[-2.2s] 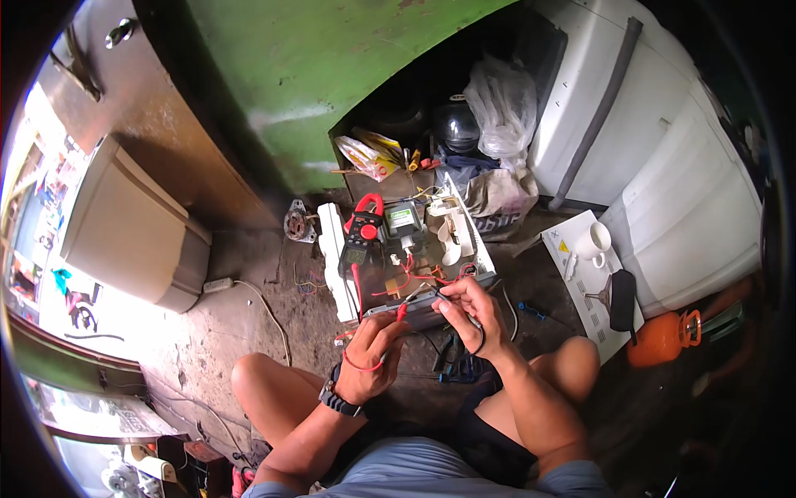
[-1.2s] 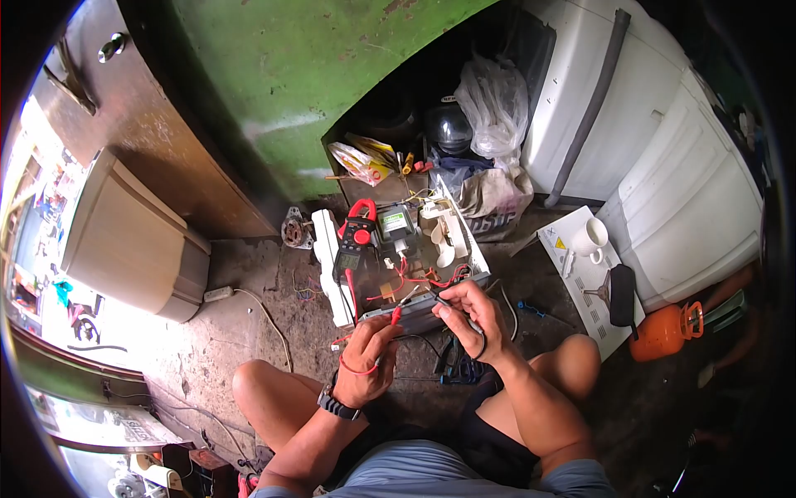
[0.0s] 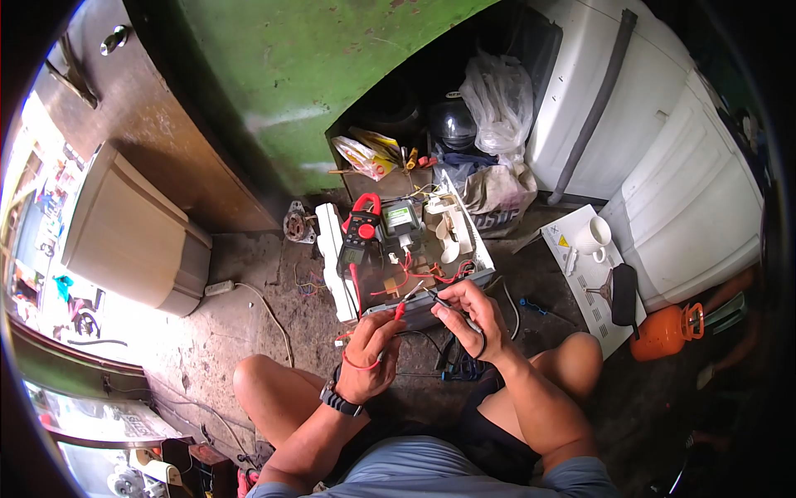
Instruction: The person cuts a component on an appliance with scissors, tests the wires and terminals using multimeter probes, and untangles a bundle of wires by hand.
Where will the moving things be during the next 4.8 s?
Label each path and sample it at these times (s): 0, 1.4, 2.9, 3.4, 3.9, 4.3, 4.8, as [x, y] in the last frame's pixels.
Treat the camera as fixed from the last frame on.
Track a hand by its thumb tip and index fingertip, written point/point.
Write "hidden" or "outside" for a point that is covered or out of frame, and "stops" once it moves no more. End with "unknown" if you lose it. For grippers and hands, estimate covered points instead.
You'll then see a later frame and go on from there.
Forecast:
red multimeter probe: [399, 311] [398, 311] [371, 373] [398, 349] [394, 370] hidden hidden
black multimeter probe: [442, 301] [428, 318] [492, 304] [461, 341] [480, 360] [446, 388] hidden
red wire with terminal: [346, 334] [346, 334] [412, 309] [363, 335] [362, 334] [425, 363] [416, 353]
left hand: [394, 340]/[402, 323] [395, 340]/[401, 321] [374, 371]/[390, 373] [408, 341]/[420, 339] [396, 361]/[401, 364] [429, 383]/[426, 378] [432, 373]/[428, 371]
right hand: [439, 310]/[442, 298] [423, 326]/[424, 311] [467, 295]/[467, 289] [433, 341]/[437, 332] [474, 366]/[462, 358] [458, 395]/[440, 380] [427, 382]/[420, 368]

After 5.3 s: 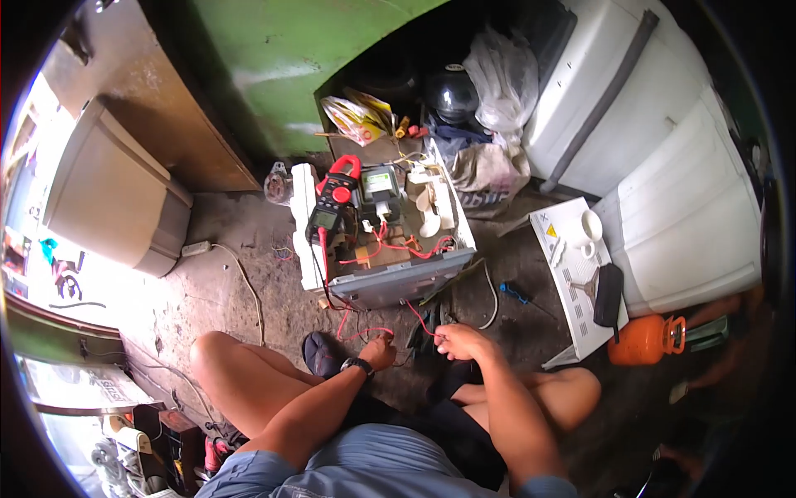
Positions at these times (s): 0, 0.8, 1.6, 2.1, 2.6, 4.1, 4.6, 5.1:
red wire with terminal: [420, 321] [379, 243] [379, 254] [376, 257] [371, 276] [378, 254] [368, 281] [368, 281]
yellow wire bundle: [465, 273] [465, 273] [465, 273] [465, 273] [465, 273] [458, 278] [466, 293] [495, 309]
left hand: [393, 344]/[390, 332] [357, 274]/[360, 251] [342, 288]/[356, 272] [349, 286]/[355, 266] [358, 295]/[367, 266] [374, 288]/[391, 265] [411, 364]/[437, 348] [444, 331]/[436, 308]
right hand: [440, 349]/[439, 345] [393, 248]/[396, 234] [389, 259]/[382, 238] [511, 228]/[516, 225] [459, 285]/[457, 288] [452, 288]/[453, 289] [462, 279]/[462, 281] [451, 306]/[455, 298]

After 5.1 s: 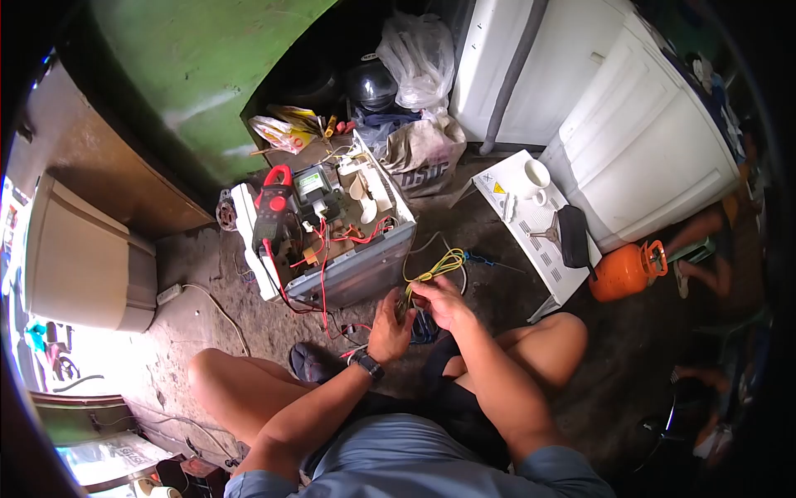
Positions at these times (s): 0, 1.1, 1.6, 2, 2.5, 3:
yellow wire bundle: [433, 271] [414, 286] [418, 287] [419, 277] [407, 288] [429, 328]
left hand: [411, 309]/[397, 289] [408, 303]/[413, 301] [409, 303]/[414, 300] [403, 309]/[400, 294] [420, 302]/[417, 292] [420, 318]/[430, 314]
right hand: [412, 284]/[414, 275] [421, 326]/[418, 313] [421, 322]/[418, 316] [448, 299]/[445, 295] [461, 298]/[456, 297] [462, 277]/[458, 276]

